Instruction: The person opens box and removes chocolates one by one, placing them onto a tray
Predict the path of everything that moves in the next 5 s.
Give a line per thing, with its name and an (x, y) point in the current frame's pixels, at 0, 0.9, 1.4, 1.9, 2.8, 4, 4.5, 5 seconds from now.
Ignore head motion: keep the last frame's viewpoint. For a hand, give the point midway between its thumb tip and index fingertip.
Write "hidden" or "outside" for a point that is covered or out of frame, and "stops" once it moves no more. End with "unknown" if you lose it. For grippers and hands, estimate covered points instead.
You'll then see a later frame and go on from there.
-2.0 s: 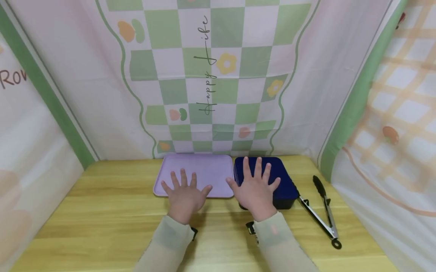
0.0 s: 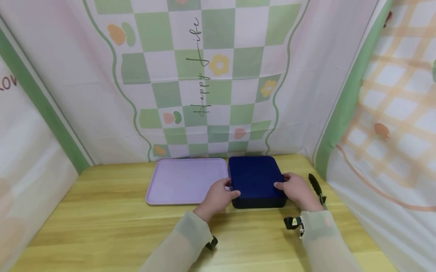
dark blue box lid: (256, 177) (257, 175) (257, 179) (252, 187) (272, 242) (268, 228) (268, 222) (269, 223)
dark blue box: (258, 202) (258, 202) (258, 202) (258, 202) (258, 202) (257, 176) (256, 172) (256, 172)
left hand: (244, 185) (244, 184) (237, 180) (232, 183) (250, 241) (249, 229) (246, 214) (233, 208)
right hand: (288, 179) (291, 179) (289, 178) (286, 183) (307, 235) (300, 220) (300, 215) unknown

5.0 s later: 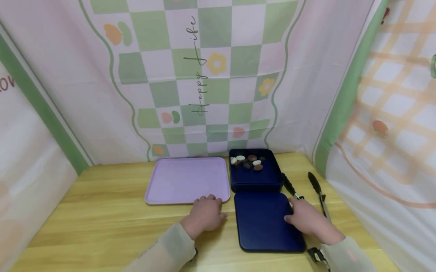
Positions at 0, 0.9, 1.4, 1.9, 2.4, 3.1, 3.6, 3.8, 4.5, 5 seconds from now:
black and steel tongs: (313, 200) (313, 200) (313, 200) (313, 207) (309, 196) (319, 177) (326, 172) (335, 168) (292, 158) (277, 158)
left hand: (232, 208) (232, 214) (229, 214) (182, 218) stops

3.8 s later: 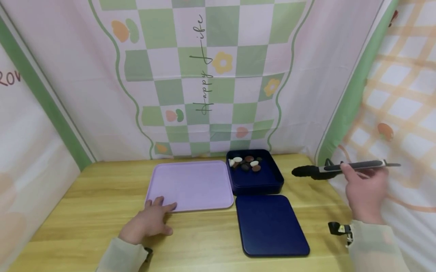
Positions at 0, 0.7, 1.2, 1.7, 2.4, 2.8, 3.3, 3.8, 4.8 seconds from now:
black and steel tongs: (342, 168) (300, 158) (284, 157) (283, 157) (275, 158) (273, 157) (282, 156) (239, 151) (182, 162)
brown oval chocolate: (256, 168) (256, 168) (256, 168) (256, 168) (250, 171) (248, 171) (251, 164) (207, 157) (160, 169)
right hand: (361, 162) (321, 150) (301, 150) (297, 152) (290, 152) (288, 153) (300, 149) (258, 144) (199, 157)

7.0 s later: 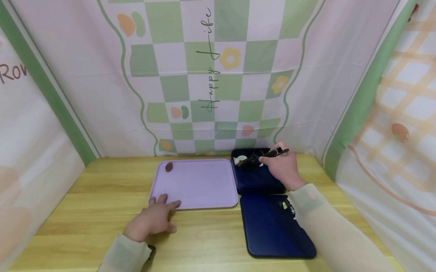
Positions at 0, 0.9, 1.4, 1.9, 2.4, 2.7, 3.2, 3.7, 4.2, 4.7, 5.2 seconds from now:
black and steel tongs: (264, 156) (277, 151) (231, 154) (209, 159) (209, 158) (210, 159) (209, 159) (255, 146) (283, 153) (280, 156) (292, 152)
dark oval chocolate: (247, 165) (242, 153) (202, 159) (186, 165) stops
right hand: (274, 156) (289, 146) (244, 149) (222, 154) (222, 154) (221, 156) (224, 156) (266, 145) (294, 152) (292, 155) (306, 148)

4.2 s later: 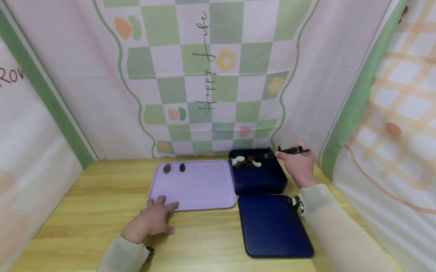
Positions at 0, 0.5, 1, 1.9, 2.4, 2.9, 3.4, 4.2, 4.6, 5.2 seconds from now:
black and steel tongs: (279, 153) (277, 156) (289, 152) (226, 154) (215, 158) (214, 157) (247, 142) (274, 149) stops
white oval chocolate: (257, 164) (258, 165) (256, 155) (203, 163) (197, 166) stops
right hand: (291, 151) (289, 155) (303, 147) (239, 152) (226, 156) (227, 154) (260, 142) (284, 147) (286, 149) (287, 149)

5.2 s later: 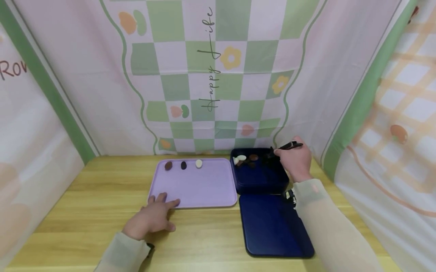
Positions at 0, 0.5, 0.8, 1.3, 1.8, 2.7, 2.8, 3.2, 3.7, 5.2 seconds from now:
black and steel tongs: (280, 150) (283, 148) (274, 144) (237, 149) (229, 153) (265, 146) (268, 148) (269, 154) (270, 156) (234, 154)
small dark round chocolate: (264, 158) (261, 155) (249, 151) (217, 158) (213, 163) stops
dark brown chocolate: (251, 164) (251, 164) (251, 164) (251, 164) (251, 164) (251, 164) (251, 164) (251, 164) (253, 165) (222, 163)
right hand: (290, 150) (293, 145) (285, 143) (249, 147) (241, 151) (276, 146) (280, 148) (280, 156) (281, 159) (243, 157)

